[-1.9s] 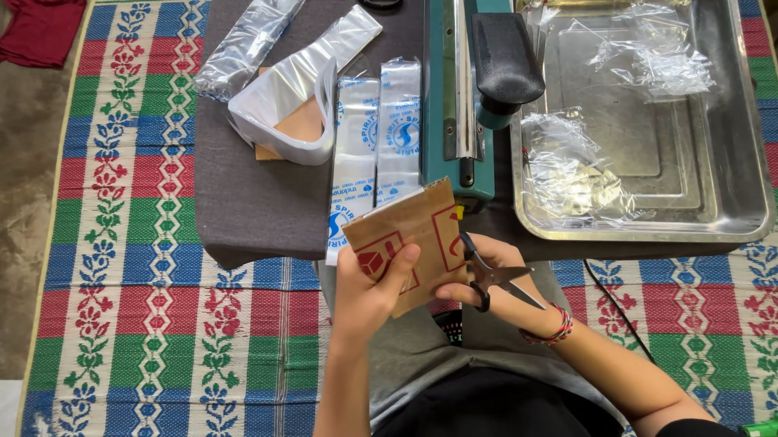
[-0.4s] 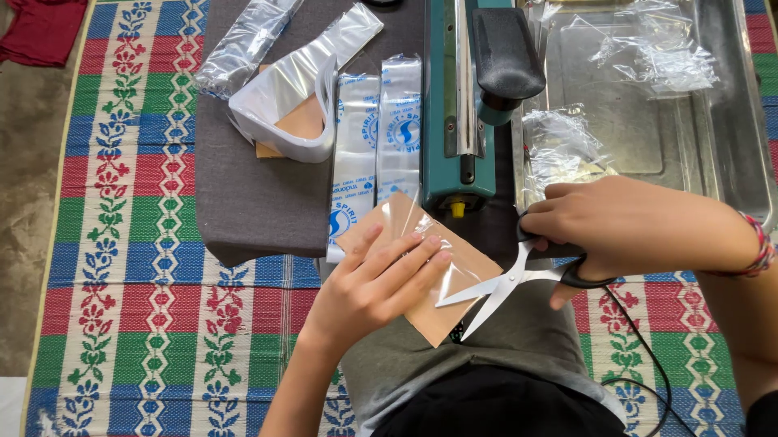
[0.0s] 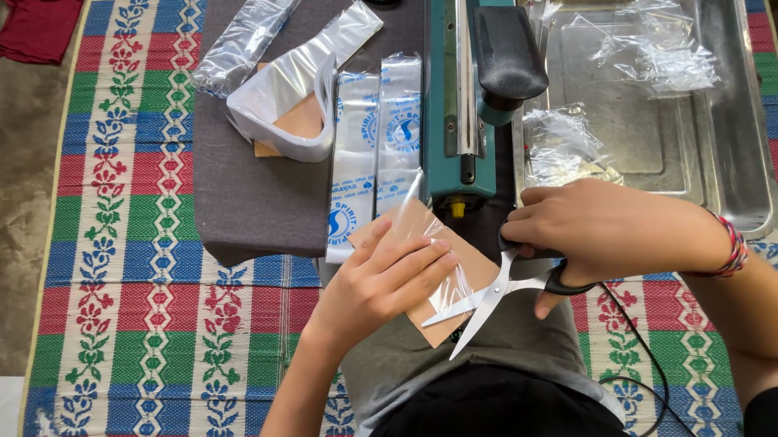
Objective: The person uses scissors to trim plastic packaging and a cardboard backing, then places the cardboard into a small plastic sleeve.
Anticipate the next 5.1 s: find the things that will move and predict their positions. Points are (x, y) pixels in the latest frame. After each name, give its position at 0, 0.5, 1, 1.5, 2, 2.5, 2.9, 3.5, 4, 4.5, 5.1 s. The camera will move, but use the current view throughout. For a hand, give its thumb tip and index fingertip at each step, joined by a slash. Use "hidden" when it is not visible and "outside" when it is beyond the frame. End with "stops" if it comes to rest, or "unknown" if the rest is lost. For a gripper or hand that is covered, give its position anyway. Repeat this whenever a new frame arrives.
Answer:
cardboard piece with red print: (424, 269) (423, 274) (420, 275) (421, 274) (421, 275) (427, 273) (422, 272) (415, 256) (420, 253) (391, 281) (393, 326)
black-handled scissors: (501, 286) (497, 292) (494, 291) (491, 293) (489, 293) (480, 302) (490, 288) (531, 254) (546, 264) (615, 198) (626, 151)
long clear plastic strip: (411, 212) (408, 214) (406, 215) (407, 214) (407, 215) (408, 218) (393, 214) hidden hidden (391, 210) (402, 233)
small clear plastic sleeve: hidden hidden hidden hidden hidden hidden hidden (425, 266) (463, 291) (535, 212) (563, 182)
left hand: (433, 265)/(452, 262) (433, 268)/(448, 266) (430, 268)/(447, 265) (432, 267)/(449, 263) (432, 267)/(449, 263) (437, 264)/(454, 261) (411, 271)/(429, 258) (421, 252)/(413, 266) (458, 274)/(409, 231) (408, 284)/(389, 256) (397, 327)/(413, 305)
right hand: (540, 325)/(544, 259) (534, 332)/(542, 260) (529, 327)/(542, 257) (527, 331)/(541, 259) (529, 332)/(540, 256) (520, 344)/(526, 272) (503, 328)/(516, 266) (451, 251)/(477, 225) (470, 227)/(490, 239) (554, 186)/(568, 183) (586, 162)/(610, 170)

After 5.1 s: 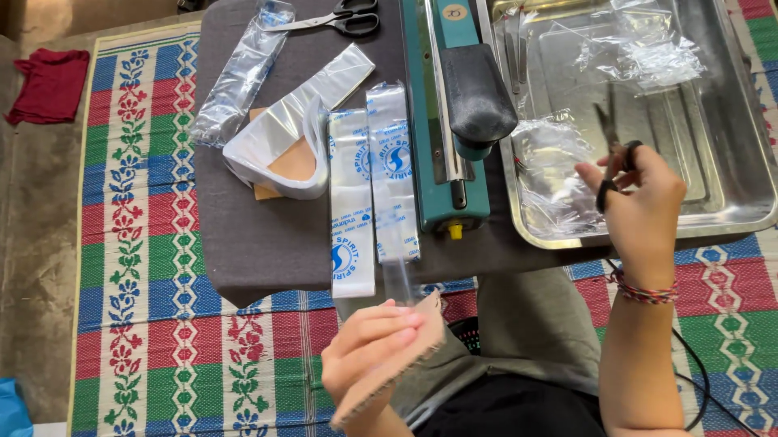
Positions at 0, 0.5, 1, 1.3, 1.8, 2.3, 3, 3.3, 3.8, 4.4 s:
cardboard piece with red print: (395, 361) (465, 374) (482, 388) (470, 386) (445, 360) (445, 292) (424, 283) (426, 282) (426, 284) (425, 296)
black-handled scissors: (615, 152) (593, 304) (485, 273) (540, 276) (715, 292) (606, 274) (536, 280) (519, 276) (510, 287) (520, 296)
long clear plastic strip: (395, 267) (422, 284) (419, 263) (434, 259) (500, 239) (439, 205) (404, 199) (405, 200) (403, 203) (400, 197)
left hand: (398, 362)/(414, 336) (450, 385)/(474, 360) (481, 367)/(499, 361) (456, 383)/(485, 353) (461, 365)/(460, 325) (419, 272)/(425, 285) (432, 280)/(419, 259) (426, 306)/(423, 266) (434, 296)/(409, 270) (419, 330)/(339, 275)
right hand: (577, 166)/(602, 172) (509, 298)/(525, 285) (452, 301)/(476, 296) (467, 281)/(499, 289) (596, 290)/(632, 288) (494, 276)/(527, 281) (464, 309)/(495, 265) (455, 303)/(477, 270) (449, 307)/(448, 269) (456, 317)/(474, 294)

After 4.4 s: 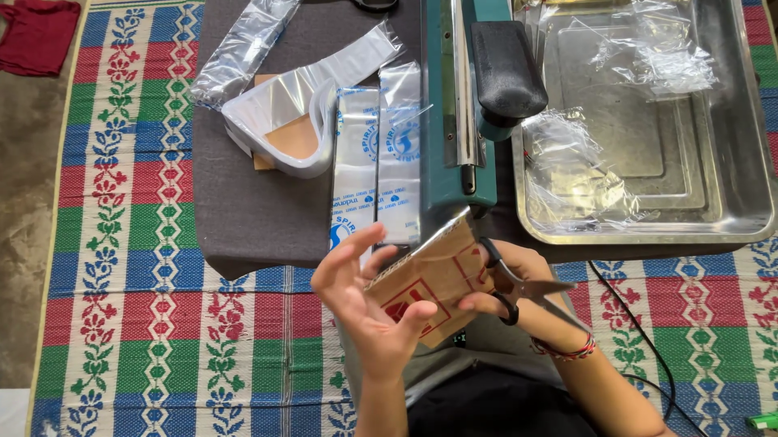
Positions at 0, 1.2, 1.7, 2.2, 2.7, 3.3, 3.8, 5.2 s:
cardboard piece with red print: (433, 279) (465, 275) (463, 271) (457, 274) (447, 281) (452, 291) (451, 290) (465, 283)
black-handled scissors: (525, 288) (572, 294) (567, 287) (537, 294) (566, 251) (548, 258) (533, 263) (512, 267)
long clear plastic strip: (416, 176) (422, 190) (431, 175) (443, 193) (435, 200) (445, 198) stops
left hand: (431, 309)/(350, 248) (469, 283)/(429, 254) (470, 267)/(448, 236) (465, 277)/(448, 245) (453, 296)/(443, 258) (459, 307)/(456, 266) (464, 305)/(464, 267) (466, 300)/(465, 271)
right hand: (458, 304)/(477, 283) (492, 293)/(519, 280) (488, 288)/(511, 277) (510, 334)/(489, 286) (586, 305)/(607, 271) (602, 302)/(585, 272) (585, 311)/(585, 269) (549, 309)/(558, 264)

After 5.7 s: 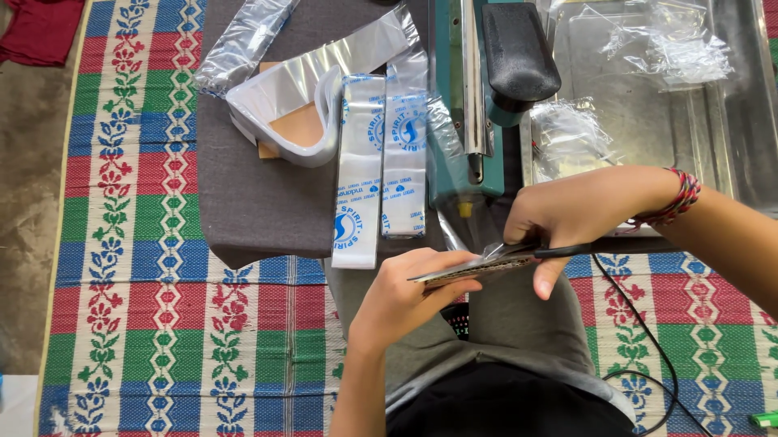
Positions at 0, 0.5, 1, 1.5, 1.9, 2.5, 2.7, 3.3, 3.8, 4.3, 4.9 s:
cardboard piece with red print: (474, 269) (444, 252) (438, 263) (426, 268) (421, 271) (440, 365) (465, 410) (446, 335) (455, 318) (484, 340) (502, 378)
black-handled scissors: (504, 259) (512, 211) (595, 197) (613, 107) (627, 105) (616, 239) (606, 244) (574, 309) (547, 238) (561, 235) (576, 315)
long clear plastic strip: (452, 182) (430, 172) (426, 169) (418, 172) (419, 181) (419, 231) (411, 240) (415, 211) (417, 192) (443, 198) (442, 227)
small clear plastic sleeve: hidden (469, 245) (503, 231) (581, 150) (587, 153) (581, 152) hidden hidden hidden hidden hidden
left hand: (476, 287)/(470, 260) (458, 261)/(447, 245) (440, 260)/(430, 244) (428, 267)/(418, 250) (424, 277)/(417, 266) (449, 393)/(442, 359) outside/(439, 424) (435, 359)/(438, 323) (441, 275)/(458, 266) (503, 366)/(512, 352) (383, 149)/(372, 130)
right hand: (541, 299)/(554, 248) (469, 247)/(478, 211) (516, 207)/(524, 202) (599, 133)/(621, 138) (594, 132)/(612, 127) (549, 253)/(567, 249) (539, 268)/(556, 264) (493, 328)/(495, 319) (482, 289)/(474, 273) (502, 297)/(492, 281) (510, 366)/(504, 358)

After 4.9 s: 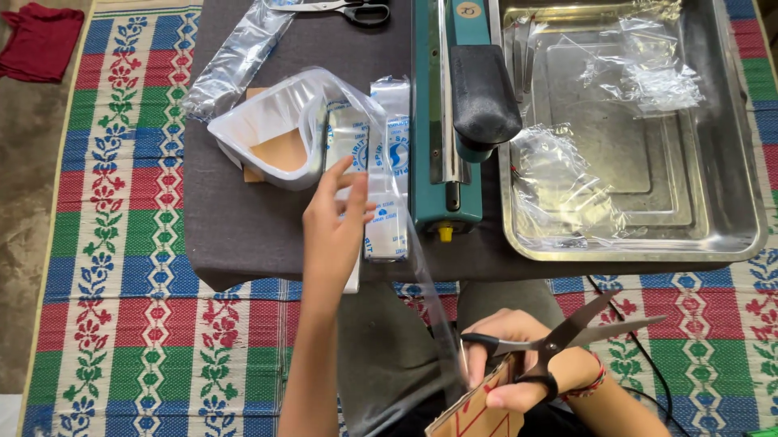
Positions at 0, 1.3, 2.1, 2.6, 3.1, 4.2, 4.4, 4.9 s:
cardboard piece with red print: (477, 410) (456, 402) (451, 361) (444, 284) (476, 257) (422, 282) stops
black-handled scissors: (550, 346) (541, 336) (545, 287) (548, 268) (587, 268) (501, 298) (504, 290) (524, 277)
long clear plastic strip: (419, 255) (362, 223) (369, 223) (379, 209) (373, 223) (411, 189) (416, 184) (420, 179)
left hand: (362, 177)/(353, 156) (351, 188)/(354, 185) (383, 225)/(387, 219) (388, 253)/(412, 237) (367, 285)/(390, 271) (424, 274)/(405, 258) (424, 274)/(414, 274) (417, 270)/(414, 260)
right hand: (484, 399)/(480, 388) (470, 376)/(465, 365) (476, 331)/(474, 313) (477, 277)/(486, 264) (508, 263)/(521, 251) (426, 321)/(451, 265) (419, 324)/(446, 249) (438, 303)/(456, 250)

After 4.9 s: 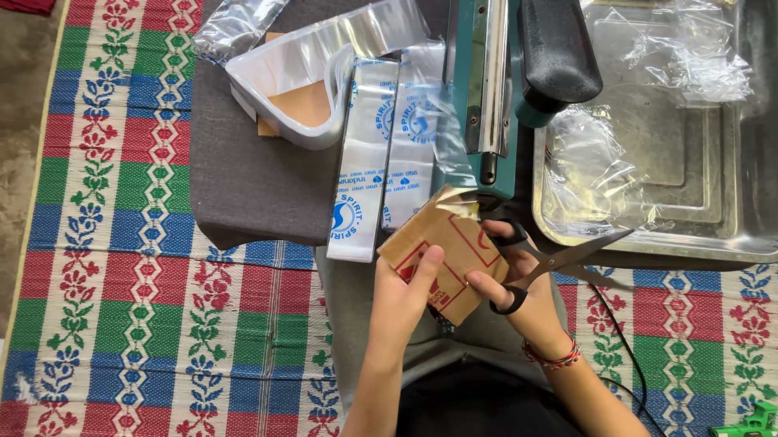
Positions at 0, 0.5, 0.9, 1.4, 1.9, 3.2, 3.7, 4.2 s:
cardboard piece with red print: (442, 255) (476, 283) (497, 306) (496, 332) (473, 307) (478, 294) (497, 320) (489, 345)
black-handled scissors: (547, 263) (595, 273) (613, 255) (569, 255) (570, 250) (571, 300) (601, 333) (593, 357)
roll of clear plastic tubing: (295, 86) (295, 86) (295, 86) (295, 86) (295, 86) (295, 86) (295, 86) (312, 76)
long clear plastic strip: (450, 152) (464, 165) (478, 175) (462, 196) (450, 197) (464, 166) (472, 180) (453, 210)
left hand: (441, 246)/(436, 236) (488, 268)/(472, 247) (506, 280)/(501, 265) (504, 306)/(498, 309) (471, 279)/(470, 264) (470, 255)/(460, 214) (420, 153)/(419, 147) (275, 56)/(241, 19)
right hand: (453, 283)/(476, 230) (525, 303)/(518, 242) (527, 273)/(535, 228) (494, 265)/(495, 244) (497, 261)/(506, 226) (500, 312)/(503, 288) (528, 337)/(536, 317) (521, 353)/(547, 340)

